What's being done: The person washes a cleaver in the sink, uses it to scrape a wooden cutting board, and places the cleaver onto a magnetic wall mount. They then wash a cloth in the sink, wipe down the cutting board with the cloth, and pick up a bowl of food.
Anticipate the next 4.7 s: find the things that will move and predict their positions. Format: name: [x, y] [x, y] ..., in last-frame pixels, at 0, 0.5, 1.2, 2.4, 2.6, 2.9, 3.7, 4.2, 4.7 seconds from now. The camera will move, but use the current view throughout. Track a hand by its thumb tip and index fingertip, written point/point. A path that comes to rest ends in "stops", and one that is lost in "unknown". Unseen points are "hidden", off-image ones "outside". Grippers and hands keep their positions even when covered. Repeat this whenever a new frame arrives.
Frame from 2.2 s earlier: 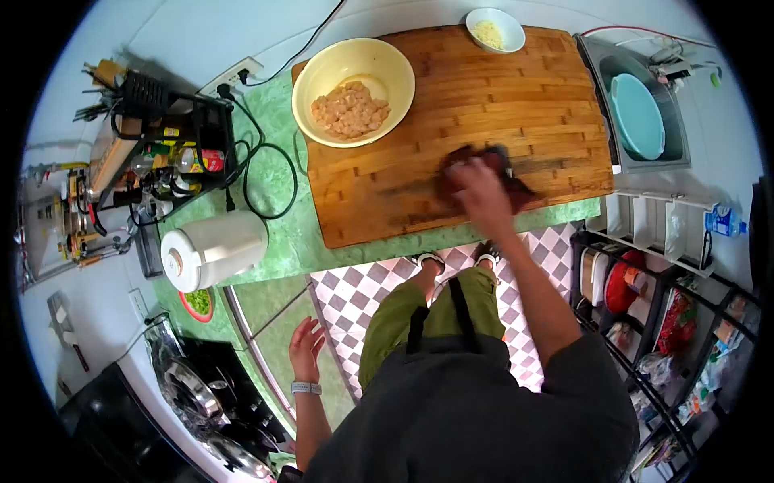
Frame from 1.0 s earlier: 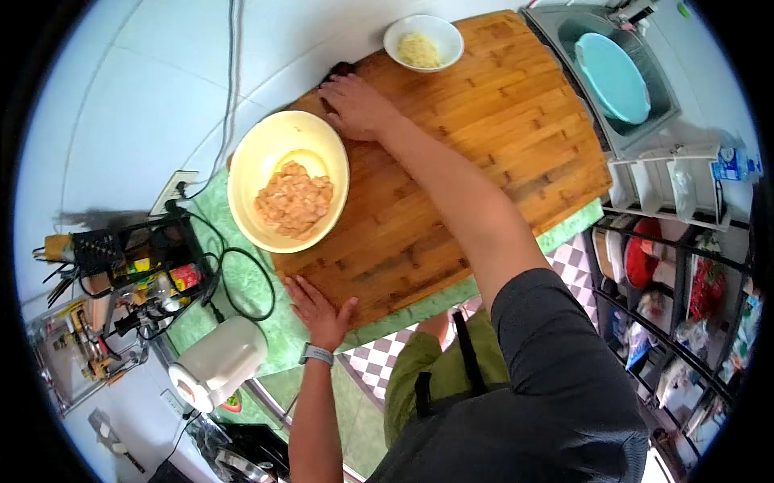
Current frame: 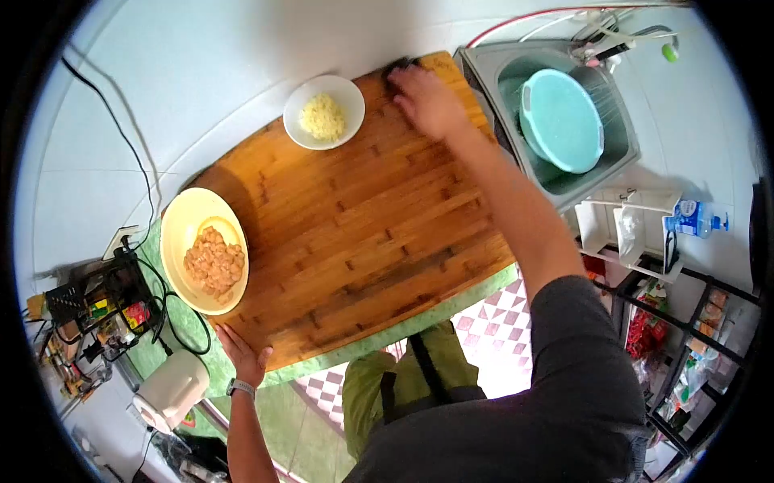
dark red cloth: [402, 75] [320, 260] [360, 355] [431, 304] [390, 303] [378, 263] [210, 316] [444, 184] [259, 360]
left hand: [273, 348]/[226, 325] [271, 347]/[225, 326] [250, 390]/[237, 376] [257, 401]/[246, 383] [258, 402]/[247, 386] [265, 424]/[253, 409] [274, 426]/[262, 412] [262, 426]/[249, 412] [255, 398]/[241, 378]
right hand: [400, 97]/[396, 74] [322, 295]/[309, 276] [365, 360]/[359, 340] [480, 285]/[475, 265] [377, 331]/[378, 305] [374, 277]/[363, 258] [226, 333]/[209, 320] [440, 204]/[434, 174] [273, 377]/[263, 368]

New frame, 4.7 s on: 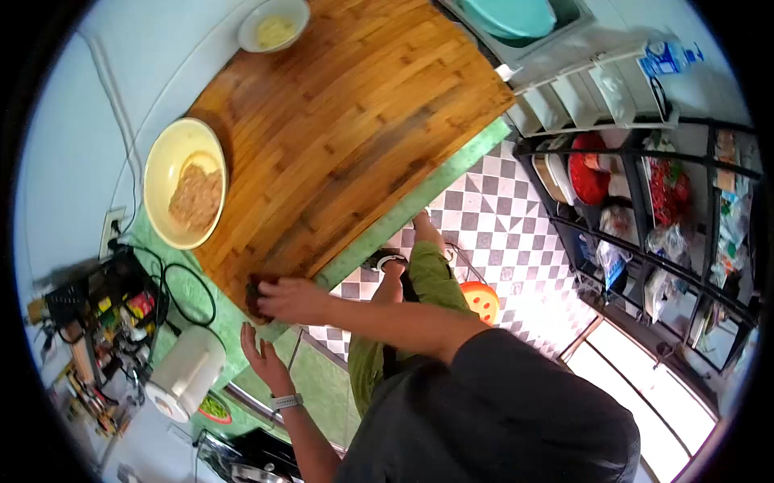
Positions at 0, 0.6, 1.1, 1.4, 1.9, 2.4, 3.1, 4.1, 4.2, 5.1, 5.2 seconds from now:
dark red cloth: [260, 296] [566, 130] [359, 72] [237, 93] [343, 52] [408, 16] [270, 318] [529, 129] [494, 122] [427, 96] [427, 96]
yellow bowl of raw meat: [185, 184] [185, 184] [185, 184] [185, 184] [185, 184] [185, 184] [185, 184] [185, 184] [185, 184] [191, 192] [199, 215]
left hand: [266, 346]/[247, 326] [283, 301]/[235, 291] [283, 300]/[234, 286] [284, 300]/[233, 285] [281, 301]/[231, 284] [281, 298]/[231, 286] [283, 384]/[270, 373] [264, 309]/[264, 296] [249, 286]/[250, 272] [216, 227]/[223, 212] [225, 258]/[231, 240]
right hand: [280, 313]/[266, 305] [574, 129]/[576, 115] [369, 101]/[347, 74] [248, 112]/[222, 109] [361, 56]/[330, 48] [419, 26]/[393, 14] [299, 336]/[283, 332] [550, 114]/[535, 103] [508, 98]/[490, 85] [351, 31]/[351, 35] [335, 25]/[339, 33]

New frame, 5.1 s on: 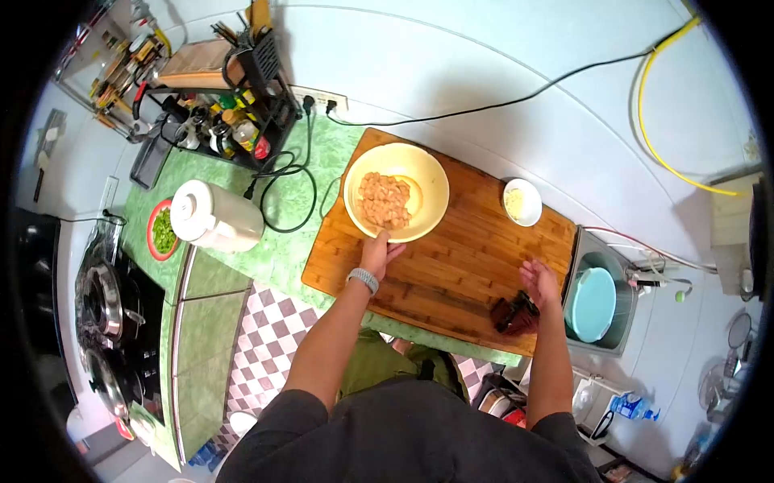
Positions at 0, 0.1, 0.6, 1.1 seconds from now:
yellow bowl of raw meat: [395, 192] [386, 210] [287, 328] [270, 353]
small white bowl of minced garlic: [521, 202] [521, 202] [513, 199] [338, 162]
left hand: [388, 231]/[394, 228] [373, 250]/[381, 246] [281, 373]/[287, 366] [273, 394]/[279, 388]
right hand: [536, 260]/[531, 257] [535, 246]/[528, 246] [521, 213]/[513, 213] [355, 170]/[351, 173]

